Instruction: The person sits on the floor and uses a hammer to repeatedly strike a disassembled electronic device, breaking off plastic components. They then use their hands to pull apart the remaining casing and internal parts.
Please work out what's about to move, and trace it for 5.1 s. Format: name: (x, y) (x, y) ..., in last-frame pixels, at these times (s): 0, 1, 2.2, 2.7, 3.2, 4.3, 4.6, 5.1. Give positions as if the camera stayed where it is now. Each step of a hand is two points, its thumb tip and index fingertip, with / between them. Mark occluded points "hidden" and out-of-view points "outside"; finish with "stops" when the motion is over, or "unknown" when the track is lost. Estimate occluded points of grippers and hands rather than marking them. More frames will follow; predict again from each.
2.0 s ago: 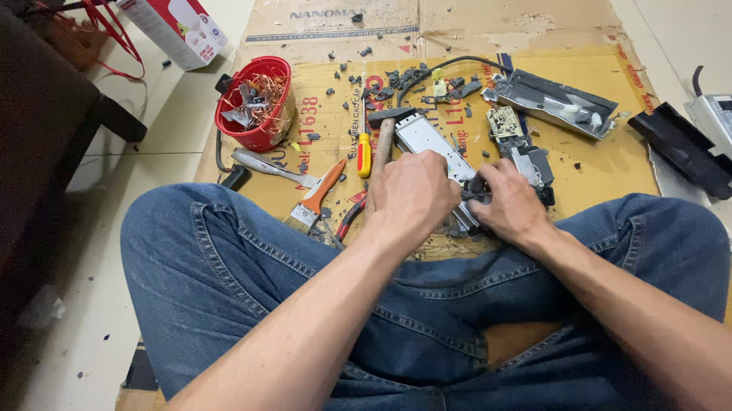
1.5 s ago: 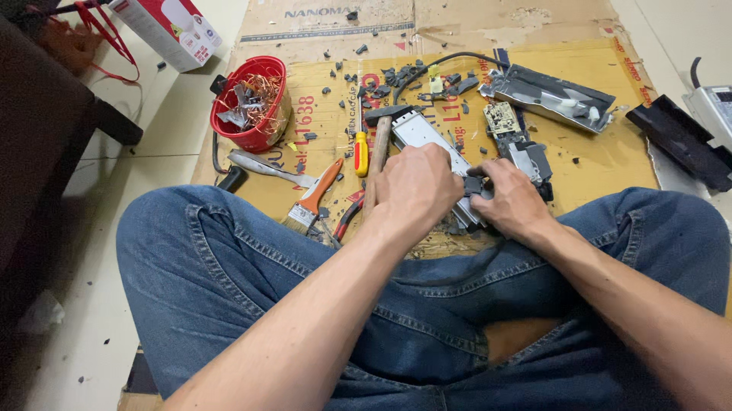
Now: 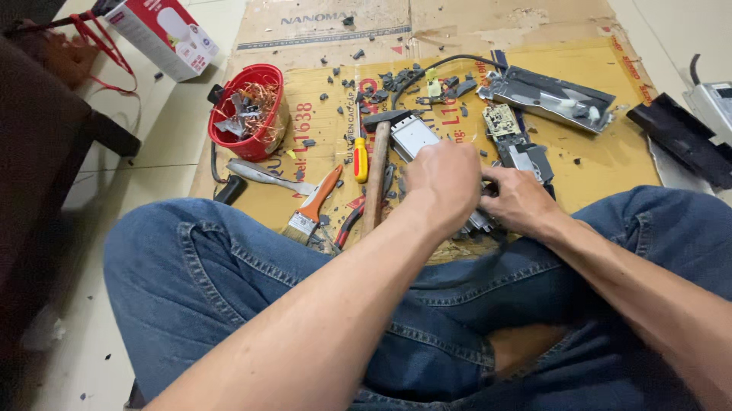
small gray-coated transformer with copper coil: (488, 187) (473, 191) (420, 228) (419, 229) (424, 224) (409, 224) (418, 222) (431, 222)
left hand: (460, 173)/(459, 174) (456, 193)/(439, 193) (414, 216)/(416, 224) (413, 212)/(414, 228) (418, 210)/(421, 224) (406, 210)/(408, 224) (416, 207)/(414, 224) (426, 208)/(420, 224)
right hand: (479, 198)/(469, 181) (462, 203)/(466, 184) (416, 227)/(430, 244) (424, 227)/(437, 241) (432, 219)/(438, 244) (412, 227)/(427, 249) (421, 217)/(429, 247) (429, 210)/(433, 244)

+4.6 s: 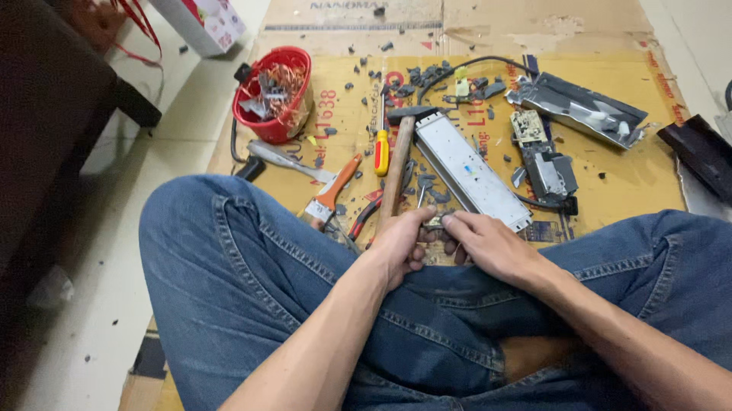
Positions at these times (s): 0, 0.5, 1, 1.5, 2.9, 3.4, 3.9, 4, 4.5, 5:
amber-handled screwdriver: (417, 208) (421, 210) (429, 208) (426, 213) (450, 238) (481, 189) hidden hidden hidden (476, 192)
small gray-coated transformer with copper coil: (437, 221) (450, 223) (452, 226) (448, 230) (508, 189) (497, 192) (498, 189) (497, 190) (512, 194) (494, 196)
left hand: (436, 207)/(431, 223) (447, 208)/(437, 224) (454, 207)/(449, 220) (454, 215)/(446, 226) (453, 245)/(447, 238) (471, 187)/(467, 189) (467, 167)/(464, 177) (465, 172)/(463, 183) (494, 157)/(487, 168) (468, 196)/(470, 201)
right hand: (442, 217)/(446, 247) (450, 210)/(450, 245) (460, 220)/(457, 249) (461, 214)/(457, 246) (503, 204)/(512, 182) (495, 204)/(491, 178) (494, 201)/(498, 176) (495, 200)/(498, 175) (499, 202)/(501, 187) (488, 212)/(493, 186)

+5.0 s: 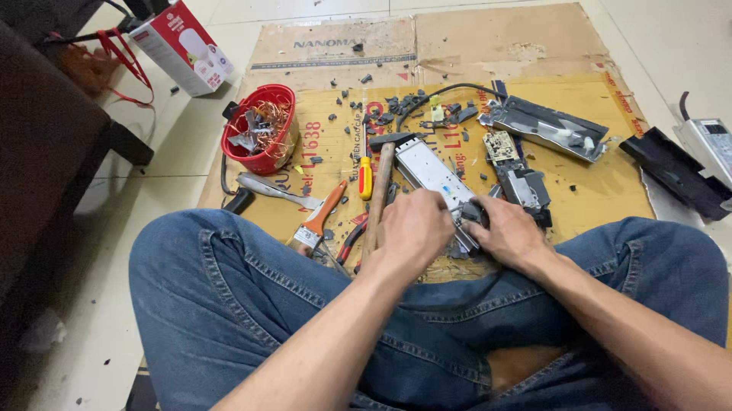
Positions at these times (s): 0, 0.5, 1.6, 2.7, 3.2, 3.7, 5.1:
wooden-handled hammer: (379, 194) (379, 194) (378, 195) (409, 187) (462, 216) (458, 206) (366, 223)
amber-handled screwdriver: (451, 210) hidden (475, 197) (475, 195) (477, 192) (484, 188) (485, 188)
small gray-coated transformer with copper coil: (471, 212) (485, 221) (468, 217) (473, 215) hidden hidden (476, 215)
left hand: (442, 214)/(446, 219) (468, 195)/(460, 200) (386, 246)/(364, 226) (437, 202)/(423, 201) (473, 239)/(439, 245) (475, 220)/(444, 237) (490, 151)/(485, 169)
right hand: (467, 228)/(471, 203) (471, 227)/(479, 215) (468, 214)/(477, 216) (464, 212)/(480, 219) (467, 211)/(482, 216) (476, 210)/(487, 211) (469, 229)/(484, 212)

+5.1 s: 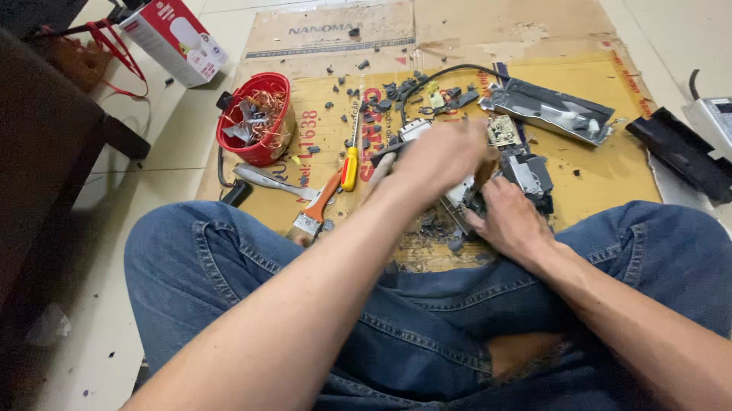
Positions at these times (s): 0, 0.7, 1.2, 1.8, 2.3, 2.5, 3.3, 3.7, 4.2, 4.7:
amber-handled screwdriver: (483, 175) (461, 204) (443, 228) (395, 233) (401, 235) (396, 234) (400, 235) (411, 247) (423, 204) (449, 182)
small gray-coated transformer with copper coil: (475, 203) (470, 206) (467, 207) (473, 204) (438, 239) (435, 243) (432, 251) (434, 250) (448, 221) (473, 181)
left hand: (486, 136)/(482, 155) (469, 197)/(462, 201) (441, 239)/(436, 247) (421, 243)/(416, 250) (436, 242)/(424, 234) (432, 243)/(418, 234) (435, 239)/(426, 242) (429, 247)/(430, 236) (454, 220)/(445, 207) (449, 193)/(443, 195)
right hand: (468, 218)/(483, 200) (467, 211)/(475, 202) (468, 217)/(476, 204) (457, 207)/(469, 196) (444, 226)/(446, 224) (442, 229)/(442, 228) (437, 248)/(436, 236) (445, 239)/(445, 235) (443, 202)/(445, 207) (472, 203)/(474, 172)

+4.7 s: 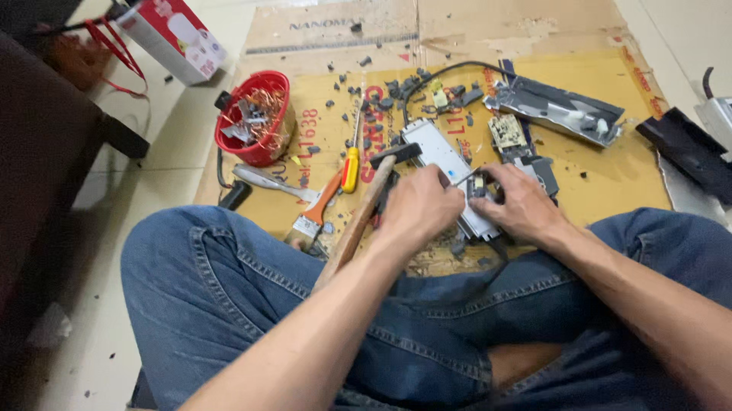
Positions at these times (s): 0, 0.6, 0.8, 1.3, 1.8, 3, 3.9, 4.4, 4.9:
wooden-handled hammer: (364, 211) (364, 211) (364, 211) (364, 211) (364, 211) (364, 211) (364, 211) (373, 206) (417, 226)
amber-handled screwdriver: (454, 186) (470, 170) (472, 173) (455, 197) (439, 222) (462, 204) (506, 171) (512, 168) (510, 166)
small gray-coated transformer with copper coil: (479, 186) (490, 187) (491, 188) (493, 183) (477, 192) (478, 214) stops
left hand: (454, 198)/(448, 199) (463, 186)/(458, 183) (460, 187)/(458, 182) (468, 169)/(466, 178) (438, 226)/(439, 229) (454, 208)/(447, 215) (513, 164)/(481, 172) (394, 208)/(381, 207) (435, 212)/(422, 217)
right hand: (478, 206)/(480, 174) (471, 199)/(485, 180) (470, 205)/(494, 186) (471, 206)/(498, 189) (478, 200)/(485, 182) (504, 186)/(504, 175) (491, 195)/(495, 200) (492, 180)/(497, 201) (492, 179)/(498, 198)

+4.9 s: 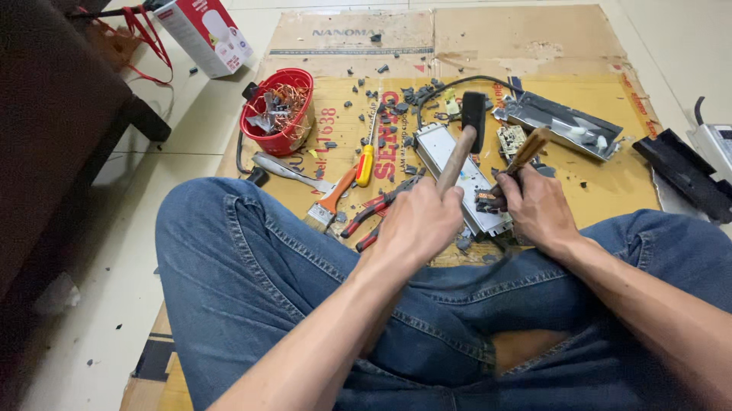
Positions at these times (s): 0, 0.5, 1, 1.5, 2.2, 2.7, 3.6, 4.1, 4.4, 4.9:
wooden-handled hammer: (437, 200) (466, 199) (472, 201) (495, 184) (506, 176) (575, 46) (415, 168) (394, 180) (395, 188) (395, 188)
amber-handled screwdriver: (518, 163) (509, 169) (518, 162) hidden hidden hidden (518, 166) (480, 202) (467, 226) (460, 226)
small gray-coated transformer with copper coil: (489, 201) (489, 201) (489, 201) (489, 201) (489, 201) (489, 201) (489, 201) (484, 189) (466, 198) (461, 209)
left hand: (454, 188)/(438, 199) (483, 194)/(462, 206) (486, 201)/(467, 211) (503, 179)/(486, 192) (511, 186)/(483, 191) (600, 54)/(545, 79) (459, 156)/(440, 170) (411, 164)/(396, 168) (471, 183)/(459, 194) (457, 217)/(453, 206)
right hand: (501, 174)/(505, 194) (496, 182)/(505, 189) (500, 178)/(510, 189) (503, 188)/(502, 181) (501, 186)/(508, 191) (497, 196)/(504, 195) (500, 173)/(502, 201) (483, 215)/(493, 200) (461, 231)/(472, 209) (458, 232)/(472, 212)

